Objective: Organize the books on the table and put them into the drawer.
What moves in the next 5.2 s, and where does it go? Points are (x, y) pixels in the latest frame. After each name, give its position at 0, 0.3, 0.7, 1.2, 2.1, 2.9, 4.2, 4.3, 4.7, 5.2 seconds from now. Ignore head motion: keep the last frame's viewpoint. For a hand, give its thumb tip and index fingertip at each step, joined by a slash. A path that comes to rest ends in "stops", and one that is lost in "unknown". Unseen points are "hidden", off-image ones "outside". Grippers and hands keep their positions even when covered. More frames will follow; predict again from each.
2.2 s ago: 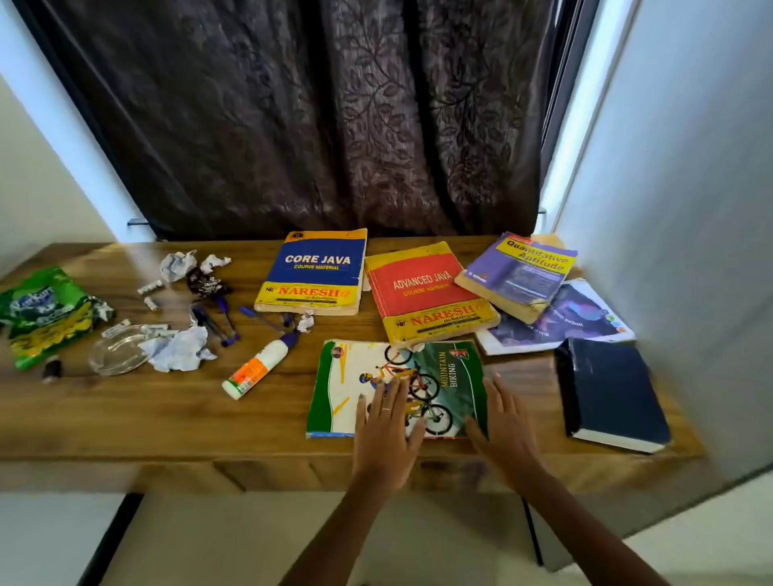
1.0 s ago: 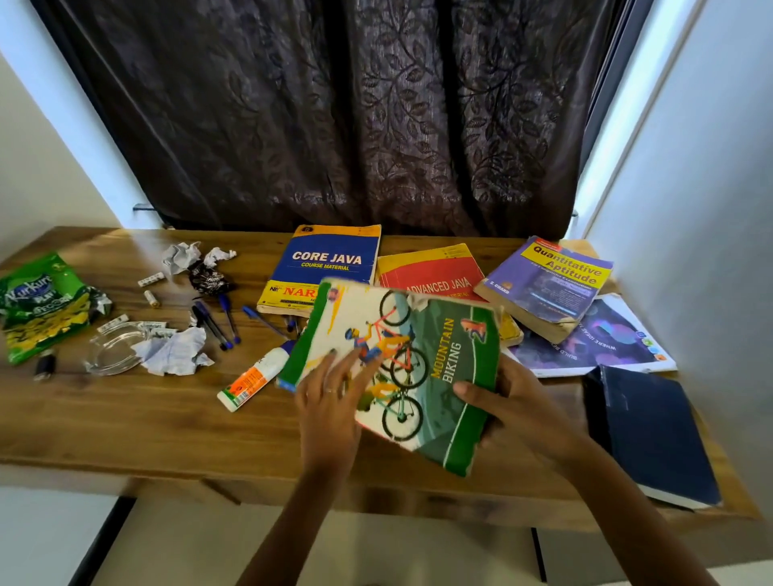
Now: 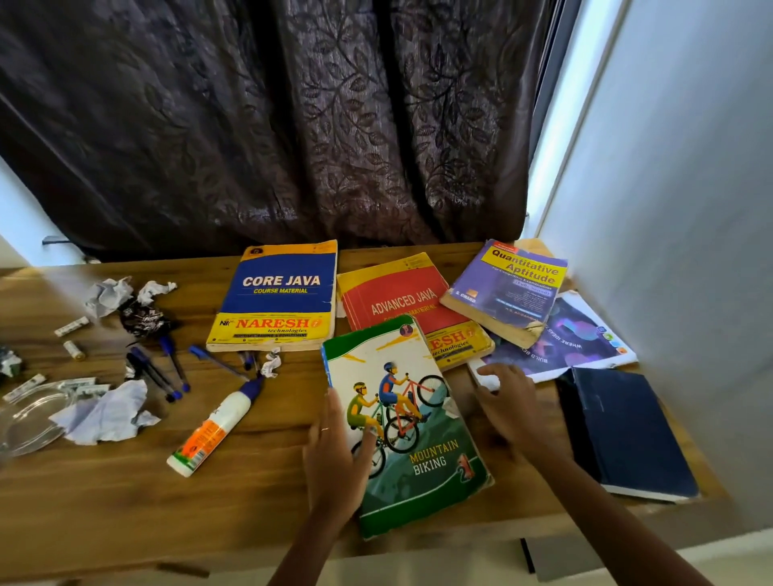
green Mountain Biking notebook: (405, 423) (404, 424) (400, 423) (367, 424) (285, 433) stops
red Advanced Java book: (408, 304) (408, 304) (408, 304) (408, 304) (405, 318) (405, 322) (437, 404) (438, 402) (438, 403) (444, 414)
left hand: (374, 425)/(331, 388) (371, 422)/(335, 390) (362, 402)/(326, 384) (333, 386)/(305, 383) (412, 387)/(380, 342) (412, 377)/(375, 345) (434, 502)/(412, 425) (438, 505)/(411, 444) (427, 471)/(401, 434) (365, 377)/(337, 341)
right hand: (478, 389)/(476, 374) (490, 403)/(495, 384) (494, 371)/(486, 364) (419, 406)/(422, 410) (464, 336)/(470, 332) (458, 332)/(459, 332) (516, 450)/(508, 443) (506, 444)/(497, 422) (432, 458)/(434, 403) (383, 401)/(389, 357)

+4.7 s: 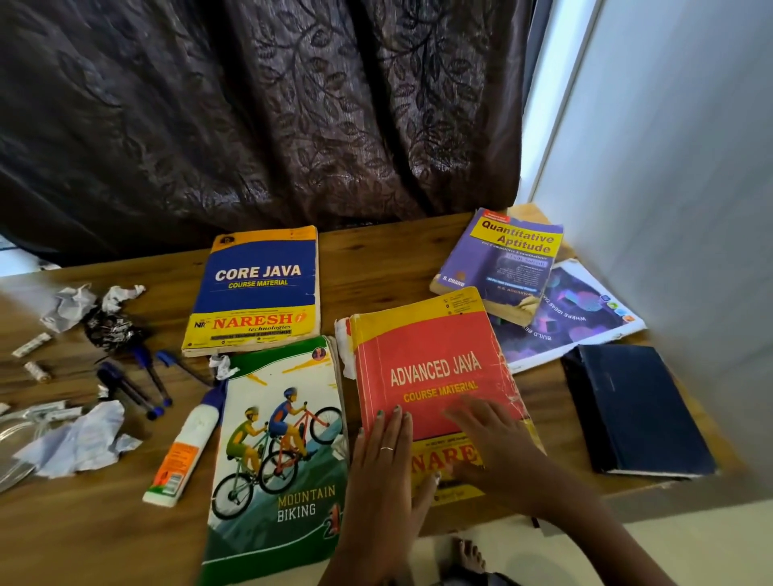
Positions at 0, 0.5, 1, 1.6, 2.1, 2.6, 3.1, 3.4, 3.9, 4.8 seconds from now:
red Advanced Java book: (440, 389) (462, 492) stops
blue and yellow Core Java book: (256, 289) (256, 289) (255, 283) (263, 241) (373, 232) (440, 330) (426, 364) (442, 396) (456, 478) (456, 478)
purple Quantitative Aptitude book: (500, 263) (500, 263) (500, 263) (500, 263) (500, 263) (500, 263) (500, 263) (500, 263) (500, 263) (517, 248)
left hand: (436, 471)/(405, 430) (360, 376)/(327, 339) (247, 293)/(200, 290) (244, 223)/(223, 225) (326, 213)/(313, 210) (383, 304)/(377, 301) (371, 354)/(362, 340) (397, 384)/(380, 370) (436, 336)/(402, 313) (483, 225)/(467, 235)
right hand: (440, 459)/(437, 398) (382, 401)/(384, 352) (302, 311)/(304, 295) (320, 293)/(314, 296) (434, 228)/(413, 231) (475, 300)/(458, 308) (472, 333)/(472, 326) (484, 358)/(491, 336) (515, 322)/(525, 308) (515, 290)/(517, 286)

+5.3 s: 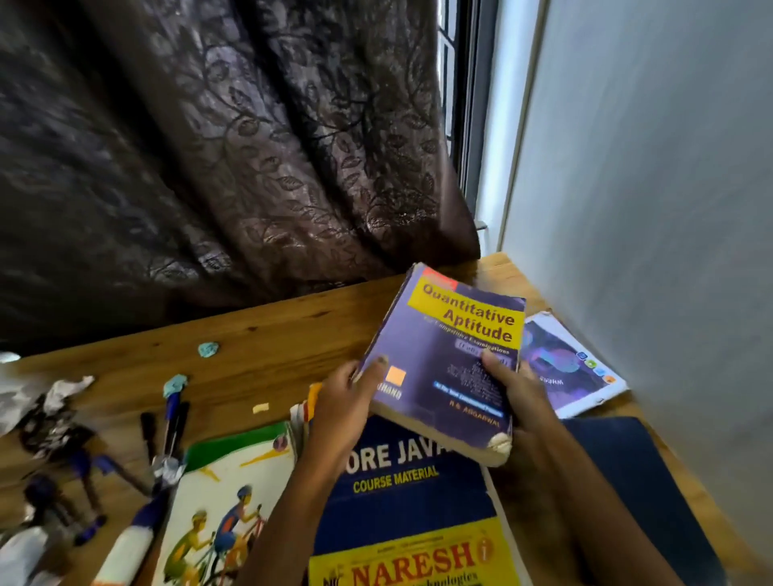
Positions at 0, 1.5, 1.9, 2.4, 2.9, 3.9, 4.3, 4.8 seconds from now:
blue and yellow Core Java book: (405, 495) (405, 495) (405, 495) (405, 495) (405, 495) (405, 495) (419, 542) (423, 581)
purple Quantitative Aptitude book: (447, 356) (396, 489) (396, 489) (396, 489) (396, 489) (396, 489) (398, 486) (406, 510)
left hand: (386, 359)/(390, 370) outside/(337, 575) outside/(328, 582) outside outside outside outside/(305, 578) outside
right hand: (479, 355)/(478, 347) outside outside outside outside outside (463, 565)/(492, 515) (474, 584)/(497, 549)

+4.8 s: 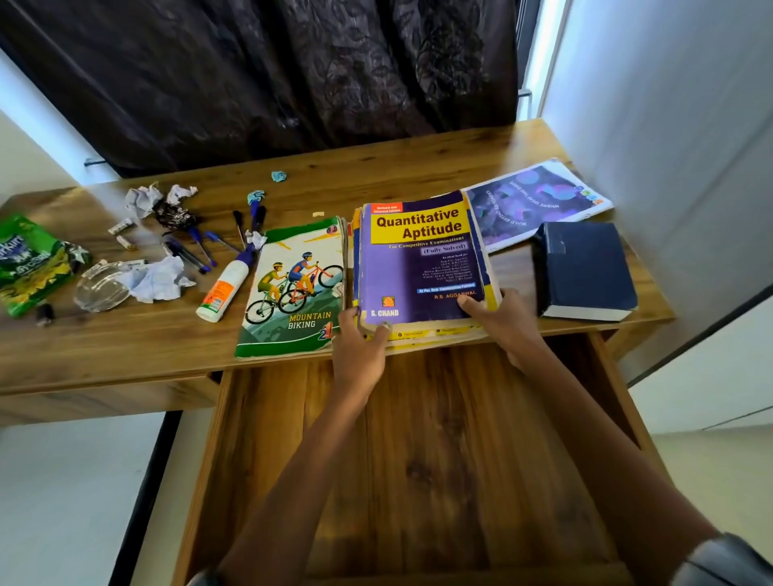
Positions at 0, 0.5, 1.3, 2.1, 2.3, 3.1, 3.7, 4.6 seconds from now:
red Advanced Java book: (429, 342) (438, 391) (416, 269) (434, 345) (439, 366) (446, 362) (453, 367) (446, 378)
blue and yellow Core Java book: (426, 333) (436, 378) (424, 281) (437, 360) (441, 381) (447, 367) (453, 369) (448, 406)
purple Quantitative Aptitude book: (420, 262) (431, 299) (438, 382) (438, 404) (437, 410) (455, 469) (473, 469) (528, 456)
left hand: (386, 321)/(361, 305) (376, 338)/(378, 361) (412, 419)/(396, 393) unknown
right hand: (459, 295)/(481, 294) (478, 339)/(510, 338) (478, 415)/(480, 378) unknown

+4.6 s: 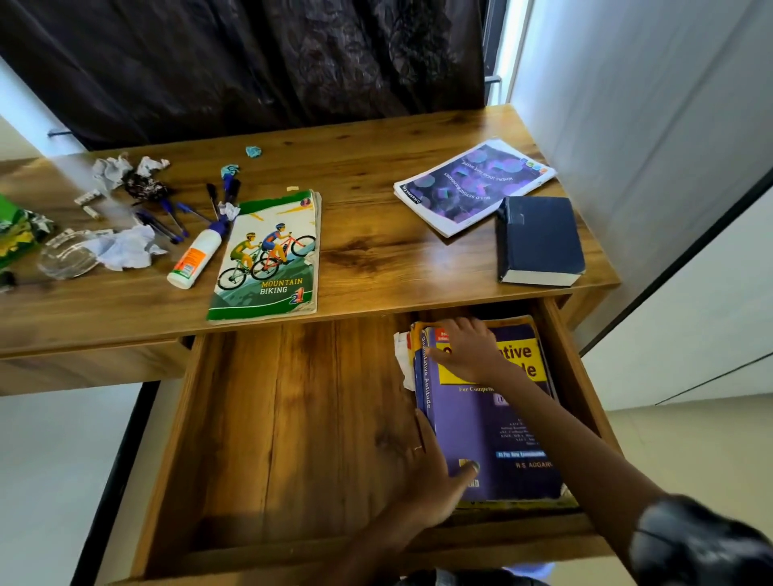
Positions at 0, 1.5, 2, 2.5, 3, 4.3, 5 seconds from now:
green Mountain Biking notebook: (268, 254) (268, 254) (267, 255) (276, 292) (284, 325) (299, 327) (242, 280)
blue and yellow Core Java book: (420, 375) (479, 335) stops
purple Quantitative Aptitude book: (493, 413) (520, 421) stops
purple and white Classmate notebook: (475, 186) (475, 186) (475, 186) (475, 186) (475, 186) (470, 182) (316, 323)
left hand: (482, 458)/(433, 408) (393, 435)/(378, 401) (286, 404)/(284, 384) (232, 378)/(248, 370) (243, 363)/(248, 351) (259, 363)/(260, 353) (229, 339)/(267, 344)
right hand: (424, 348)/(440, 322) (376, 349)/(370, 336) (296, 321)/(295, 292) (314, 366)/(311, 349) (324, 375)/(333, 355) (445, 225)/(434, 205) (348, 410)/(322, 376)

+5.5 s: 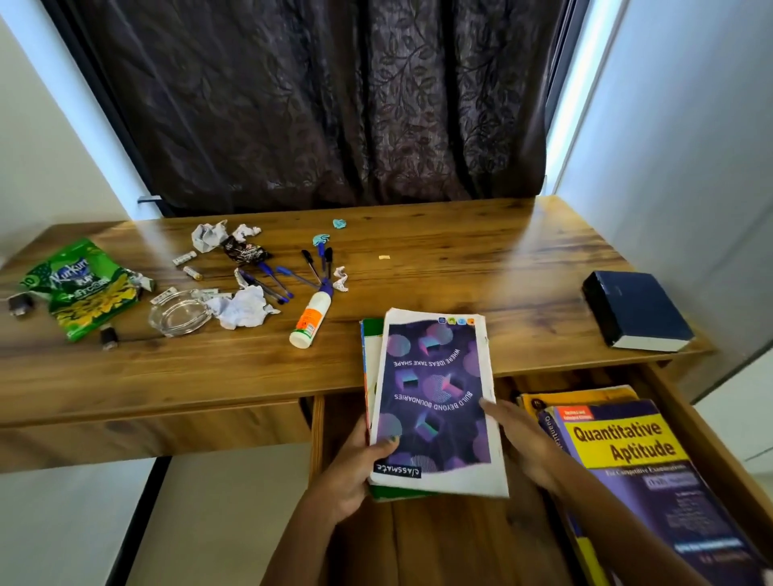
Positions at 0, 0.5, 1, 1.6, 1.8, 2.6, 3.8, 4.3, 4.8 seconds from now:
green Mountain Biking notebook: (372, 344) (388, 347) (422, 353) hidden hidden hidden hidden hidden hidden
purple and white Classmate notebook: (435, 401) (410, 431) (426, 444) (476, 515) (478, 515) (499, 513) (490, 519) stops
thick dark blue book: (636, 311) (636, 311) (636, 311) (636, 311) (636, 311) (636, 311) (630, 326) (574, 398) (553, 446)
left hand: (403, 443)/(396, 412) (387, 411)/(368, 385) (390, 444)/(387, 424) (444, 517)/(442, 502) (455, 514)/(447, 494) (479, 476)/(440, 441) (527, 481)/(484, 445) (562, 400)/(542, 405) (532, 456)/(522, 452)
right hand: (476, 406)/(473, 405) (442, 411)/(455, 374) (464, 444)/(475, 423) (526, 510)/(516, 470) (531, 504)/(521, 476) (556, 449)/(547, 428) (606, 357)/(670, 324) (584, 418)/(611, 384) (562, 420)/(575, 395)

